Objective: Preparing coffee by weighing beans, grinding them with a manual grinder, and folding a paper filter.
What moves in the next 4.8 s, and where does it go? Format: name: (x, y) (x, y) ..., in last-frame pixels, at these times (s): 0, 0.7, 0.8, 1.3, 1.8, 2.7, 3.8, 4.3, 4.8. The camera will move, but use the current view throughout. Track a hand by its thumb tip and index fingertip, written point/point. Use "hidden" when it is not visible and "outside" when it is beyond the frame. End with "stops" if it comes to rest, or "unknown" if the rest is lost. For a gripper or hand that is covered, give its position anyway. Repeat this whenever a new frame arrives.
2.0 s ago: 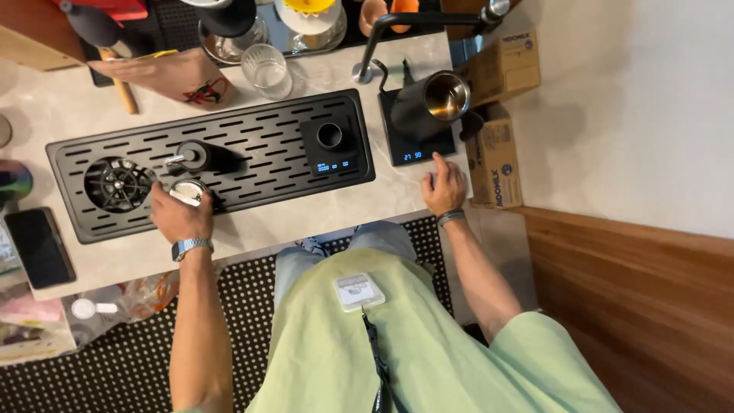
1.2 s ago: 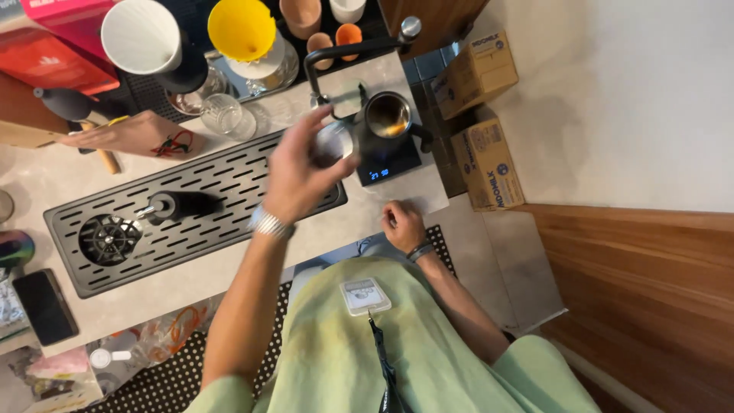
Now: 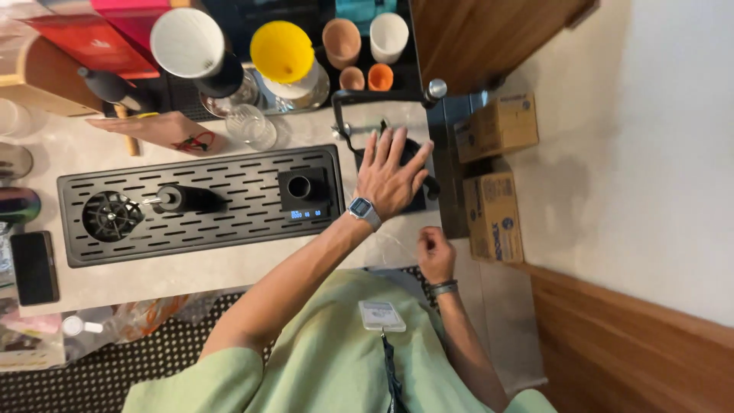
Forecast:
black swivel faucet: (367, 96) (372, 85) (377, 78) (325, 103) stops
pink coffee bean bag with yellow label: (166, 132) (166, 132) (166, 132) (166, 132) (160, 135) (218, 228) (219, 256) (220, 250) (221, 262)
left hand: (429, 169)/(430, 142) (436, 166)/(431, 149) (437, 166)/(438, 144) (350, 288)/(348, 268) (203, 261)/(204, 238) (192, 265)/(187, 236) (205, 281)/(205, 283) (203, 270)/(210, 269) (207, 268)/(199, 276)
right hand: (426, 234)/(424, 232) (423, 98)/(435, 79) (426, 82)/(445, 67) (339, 212)/(345, 226) (149, 126)/(157, 122) (243, 259)/(243, 273) (241, 264)/(250, 253) (207, 289)/(210, 265) (216, 271)/(217, 278)

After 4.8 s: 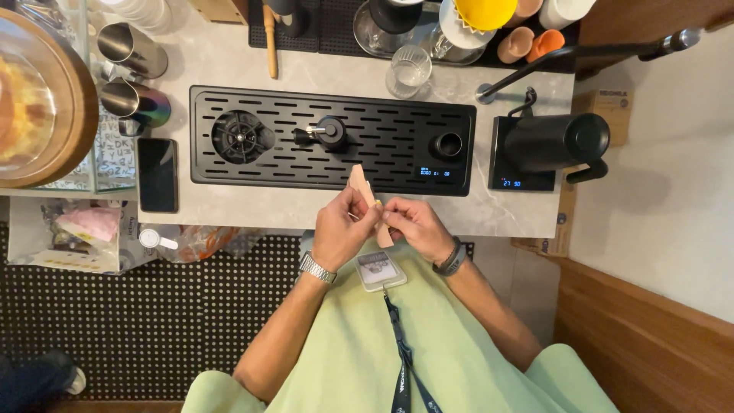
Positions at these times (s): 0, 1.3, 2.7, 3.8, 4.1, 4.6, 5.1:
pink coffee bean bag with yellow label: (368, 204) (381, 201) (414, 219) (466, 238) (460, 140) (414, 114) (415, 117)
left hand: (378, 208)/(366, 214) (386, 209)/(378, 225) (396, 238)/(388, 195) (463, 262)/(473, 196) (447, 167)/(474, 120) (409, 134)/(443, 101) (420, 122)/(442, 103)
right hand: (380, 212)/(379, 220) (401, 215)/(410, 226) (432, 215)/(425, 202) (499, 234)/(488, 243) (586, 150)/(571, 142) (487, 183)/(481, 165) (418, 193)/(456, 163)

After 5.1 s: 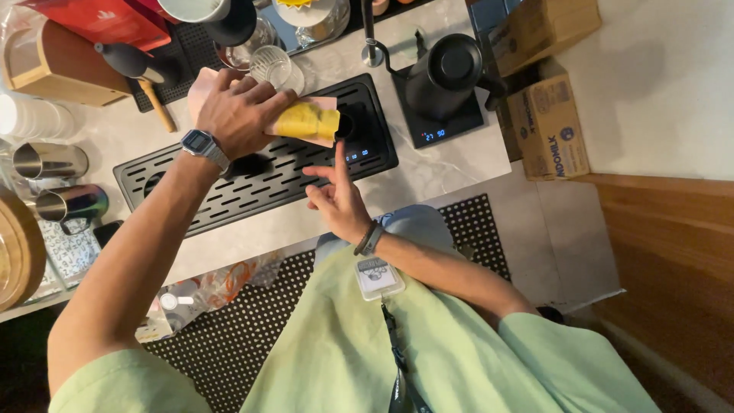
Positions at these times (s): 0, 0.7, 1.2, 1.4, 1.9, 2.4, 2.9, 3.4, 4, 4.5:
left hand: (284, 119)/(291, 92) (287, 116)/(297, 91) (287, 103)/(293, 94) stops
right hand: (311, 188)/(340, 143) (319, 181)/(339, 136) (325, 178)/(341, 140) (326, 178)/(340, 138) (328, 180)/(344, 137) (328, 186)/(343, 140) (328, 186)/(343, 141) (325, 183)/(336, 144) stops

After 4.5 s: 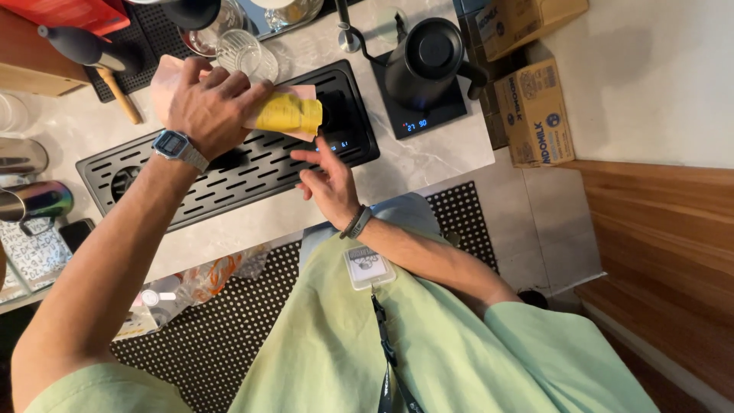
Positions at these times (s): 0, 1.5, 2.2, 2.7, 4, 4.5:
right hand: (306, 172)/(314, 133) (304, 178)/(306, 139) (305, 182)/(322, 134) (307, 182)/(328, 133) (303, 188)/(319, 137) (304, 186)/(331, 134)

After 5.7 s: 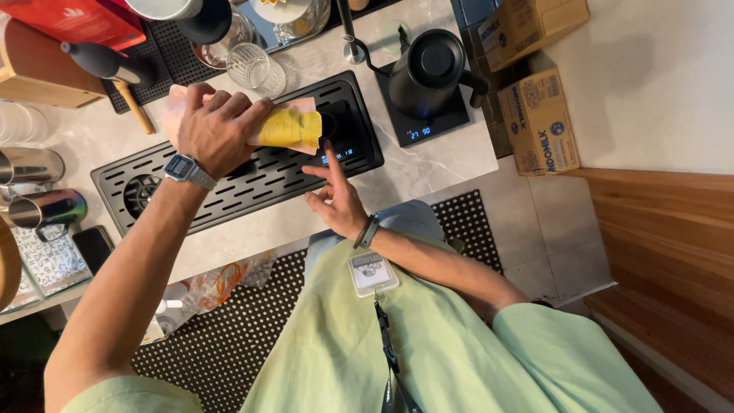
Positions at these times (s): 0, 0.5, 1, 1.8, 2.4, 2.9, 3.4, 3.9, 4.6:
right hand: (311, 196)/(330, 143) (314, 192)/(342, 139) (307, 198)/(329, 147) (316, 188)/(343, 137) (302, 194)/(325, 145) (305, 191)/(331, 142) (310, 186)/(346, 138) (300, 199)/(321, 149) (313, 188)/(331, 140)

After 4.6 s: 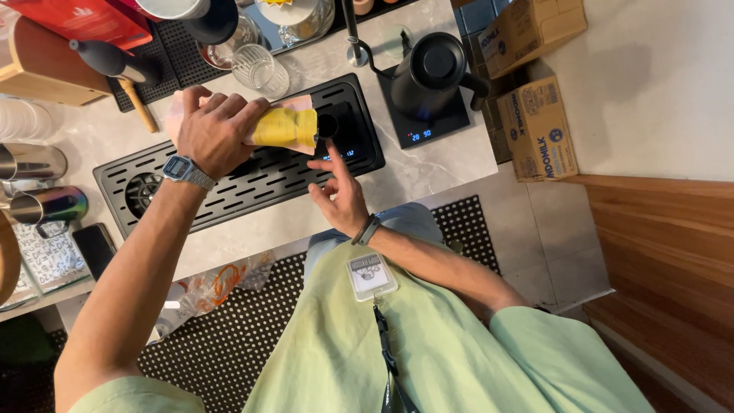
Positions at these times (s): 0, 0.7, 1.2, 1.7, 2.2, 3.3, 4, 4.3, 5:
pink coffee bean bag with yellow label: (257, 124) (241, 148) (240, 273) (319, 231) (338, 227) (321, 223) (265, 208) (231, 226) (241, 223)
left hand: (252, 121)/(262, 106) (252, 197)/(218, 127) (257, 323)/(234, 239) (320, 243)/(317, 207) (350, 236)/(341, 207) (333, 241)/(320, 207) (286, 234)/(243, 200) (246, 259)/(226, 218) (268, 252)/(261, 258)
right hand: (315, 187)/(334, 141) (351, 115)/(325, 77) (285, 227)/(265, 179) (349, 240)/(357, 228) (360, 242)/(360, 237) (343, 234)/(343, 230) (321, 188)/(321, 179) (270, 253)/(267, 216) (258, 247)/(279, 243)

